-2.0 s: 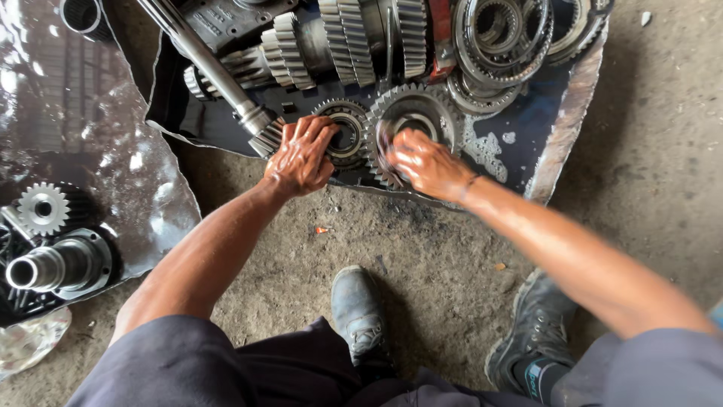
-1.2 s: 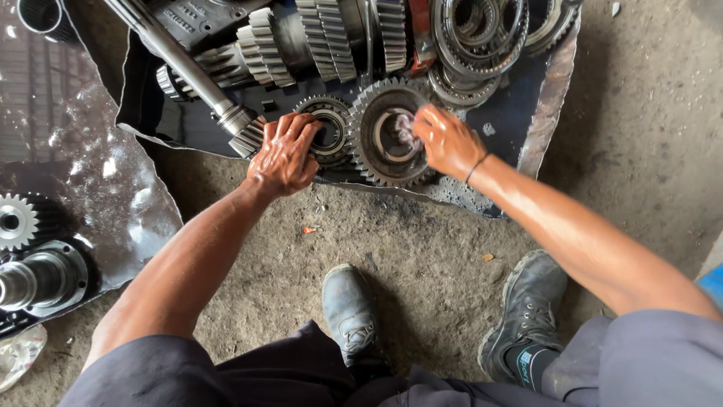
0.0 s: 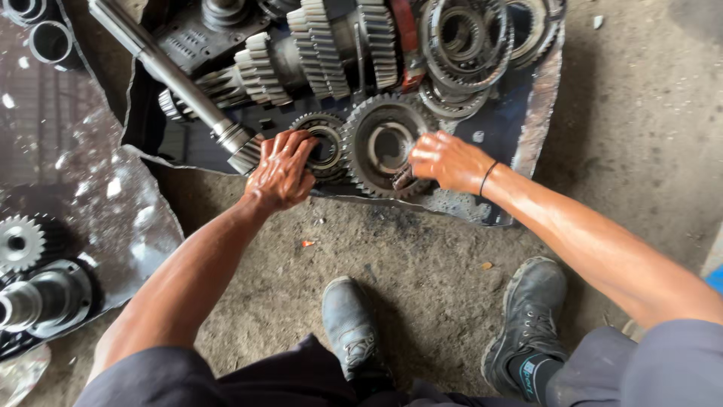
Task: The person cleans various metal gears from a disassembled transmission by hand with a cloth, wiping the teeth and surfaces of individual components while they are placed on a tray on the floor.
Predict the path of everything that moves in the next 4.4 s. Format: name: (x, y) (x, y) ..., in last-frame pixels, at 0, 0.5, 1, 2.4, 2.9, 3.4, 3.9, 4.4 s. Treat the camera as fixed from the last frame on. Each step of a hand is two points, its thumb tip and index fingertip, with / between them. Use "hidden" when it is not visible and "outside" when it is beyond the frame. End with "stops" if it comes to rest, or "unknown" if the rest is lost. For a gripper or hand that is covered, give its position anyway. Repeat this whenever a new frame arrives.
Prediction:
large steel gear: (389, 146) (389, 146) (389, 146) (389, 146) (389, 146) (385, 141) (398, 140) (484, 145)
small wet rag: (406, 175) (509, 120) (478, 149) (381, 84) (343, 81) (465, 113) (488, 169) (486, 173)
left hand: (305, 176)/(313, 137) (304, 175)/(314, 138) (308, 173)/(314, 135) (386, 93)/(387, 86) (384, 114)/(391, 101) (364, 110)/(338, 95) (358, 118)/(338, 122) (412, 131)/(413, 82)
right hand: (430, 171)/(417, 179) (489, 145)/(494, 122) (490, 137)/(490, 118) (347, 79)/(362, 73) (315, 48)/(336, 99) (451, 112)/(467, 122) (473, 163)/(483, 164) (478, 163)/(489, 166)

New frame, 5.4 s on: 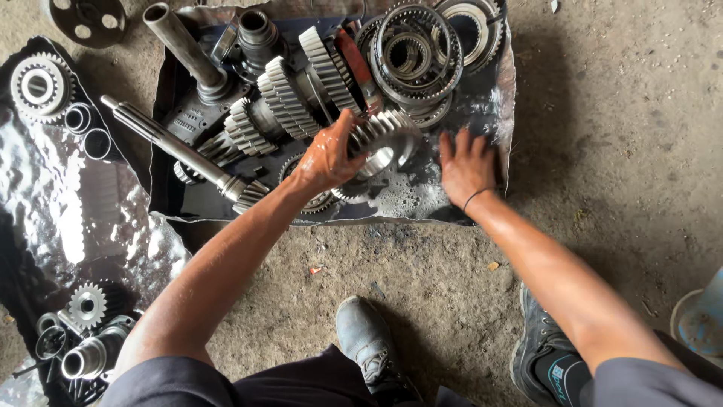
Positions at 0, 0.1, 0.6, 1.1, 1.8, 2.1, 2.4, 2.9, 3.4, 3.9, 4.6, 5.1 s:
large steel gear: (383, 147) (389, 147) (390, 150) (377, 152) (378, 149) (374, 147) (370, 149) (367, 153) (383, 157) (383, 153) (374, 154) (370, 153)
small wet rag: (461, 149) (447, 150) (446, 138) (384, 119) (450, 149) (438, 140) (393, 129) (368, 113) (442, 166) (418, 156) (418, 176) (416, 179)
left hand: (371, 148)/(358, 127) (370, 152)/(369, 127) (385, 163)/(382, 132) (381, 163)/(374, 138) (378, 159)/(369, 133) (375, 161)/(368, 136) (374, 161)/(368, 135) (369, 163)/(367, 136) (375, 165)/(370, 139) stops
right hand: (457, 150)/(456, 120) (453, 161)/(444, 135) (447, 127)/(444, 133) (385, 113)/(389, 119) (450, 156)/(437, 140) (431, 132)/(427, 126) (391, 133)/(396, 119) (378, 106)/(372, 100) (450, 151)/(442, 136) (414, 149)/(412, 139) (407, 155)/(409, 145) (411, 145)/(410, 137)

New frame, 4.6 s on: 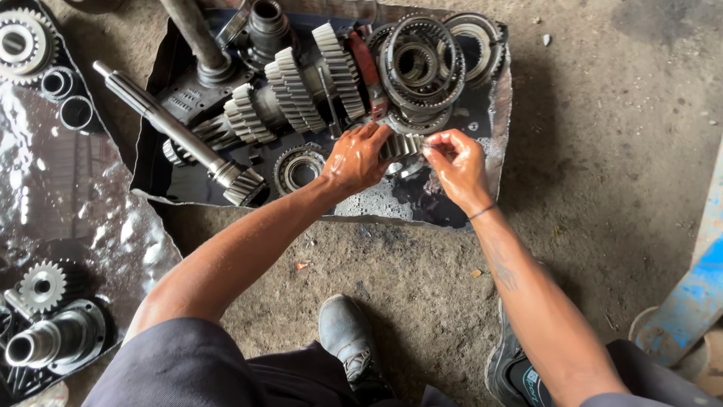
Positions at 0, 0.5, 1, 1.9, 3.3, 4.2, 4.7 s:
small wet rag: (433, 175) (428, 179) (430, 181) (436, 177) (438, 179) (423, 183) (442, 198)
left hand: (391, 160)/(388, 134) (394, 161)/(387, 134) (389, 156)/(387, 138) (395, 157)/(387, 131) (402, 172)/(390, 131) stops
right hand: (424, 154)/(427, 144) (427, 145)/(426, 136) (423, 146)/(419, 136) (435, 156)/(433, 145) (438, 144)/(433, 139) (420, 166)/(422, 162) (414, 155)/(414, 150)

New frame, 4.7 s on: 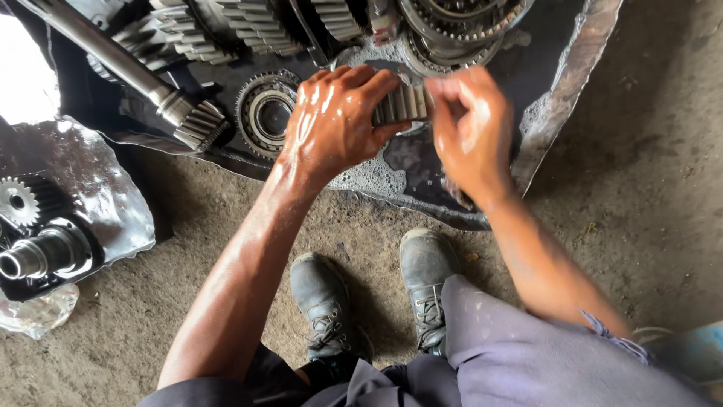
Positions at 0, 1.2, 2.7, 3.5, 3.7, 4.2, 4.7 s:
small wet rag: (454, 184) (430, 164) (439, 164) (442, 162) (434, 152) (437, 155) (441, 162)
left hand: (408, 130)/(392, 80) (402, 130)/(385, 80) (396, 126)/(376, 76) (400, 123)/(377, 82) (399, 121)/(373, 81) (397, 125)/(379, 81) (397, 131)/(380, 83)
right hand: (430, 103)/(430, 96) (428, 99)/(423, 99) (429, 107)/(424, 102) (449, 131)/(448, 126) (434, 106)/(432, 98) (428, 106)/(425, 98) (422, 96)/(419, 90)

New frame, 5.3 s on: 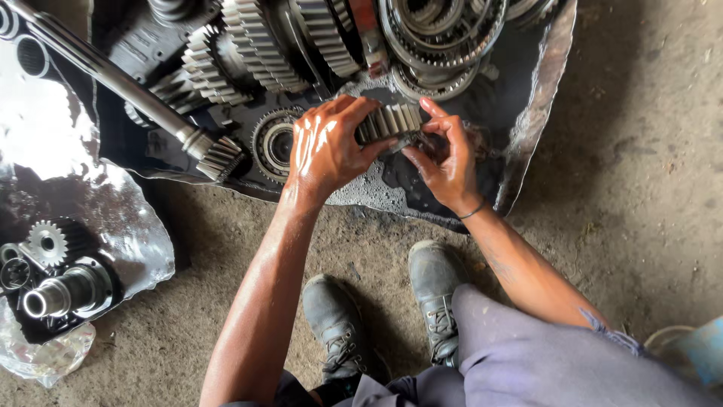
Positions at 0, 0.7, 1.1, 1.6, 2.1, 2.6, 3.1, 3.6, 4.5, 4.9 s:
large steel gear: (386, 124) (345, 145) (368, 131) (364, 133) (365, 132) (368, 132) (371, 132) (378, 132) (371, 134) (368, 134)
small wet rag: (472, 141) (463, 147) (415, 172) (407, 171) (394, 171) (389, 181) (381, 177) (393, 172) (408, 158) (406, 169)
left hand: (394, 144)/(376, 104) (362, 178)/(328, 109) (383, 162)/(365, 111) (384, 148)/(366, 108) (384, 149)/(365, 109) (387, 151)/(368, 110) (387, 153)/(368, 112) (385, 152)/(368, 112) (390, 150)/(369, 110) (385, 149)/(363, 111)
right hand: (407, 146)/(427, 128) (380, 147)/(375, 140) (409, 127)/(412, 113) (396, 125)/(403, 115) (391, 128)/(393, 123) (380, 116)/(384, 120) (381, 111)/(384, 118) (400, 142)/(397, 139) (405, 128)/(405, 120) (401, 131)/(396, 121)

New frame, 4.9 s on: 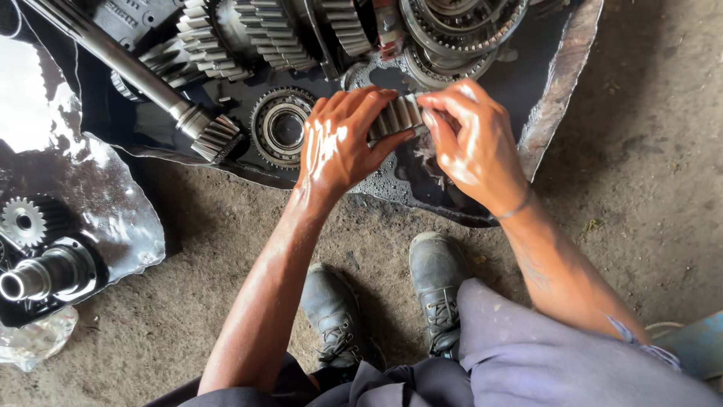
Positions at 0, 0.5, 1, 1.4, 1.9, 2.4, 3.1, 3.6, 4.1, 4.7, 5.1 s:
large steel gear: (392, 118) (387, 123) (392, 114) (386, 114) (392, 115) (388, 124) (388, 123) (399, 113) (397, 113) (399, 118) (393, 100)
small wet rag: (432, 157) (417, 166) (419, 157) (432, 161) (432, 157) (425, 158) (432, 162) (428, 149) (423, 140) (424, 153) (420, 149)
left hand: (409, 135)/(388, 92) (403, 138)/(382, 95) (402, 137)/(381, 92) (398, 133)/(373, 92) (402, 139)/(384, 95) (405, 142)/(385, 94) (401, 144)/(383, 102) (413, 137)/(379, 95) (407, 135)/(404, 92) (406, 140)/(401, 93) (397, 129)/(385, 90)
right hand: (430, 116)/(425, 105) (418, 114)/(414, 107) (423, 123)/(419, 119) (436, 112)/(432, 105) (430, 105)/(429, 101) (425, 102)/(425, 105) (426, 96)/(424, 94) (431, 132)/(429, 118) (431, 119)/(430, 107) (429, 108)/(422, 100) (419, 111)/(414, 106)

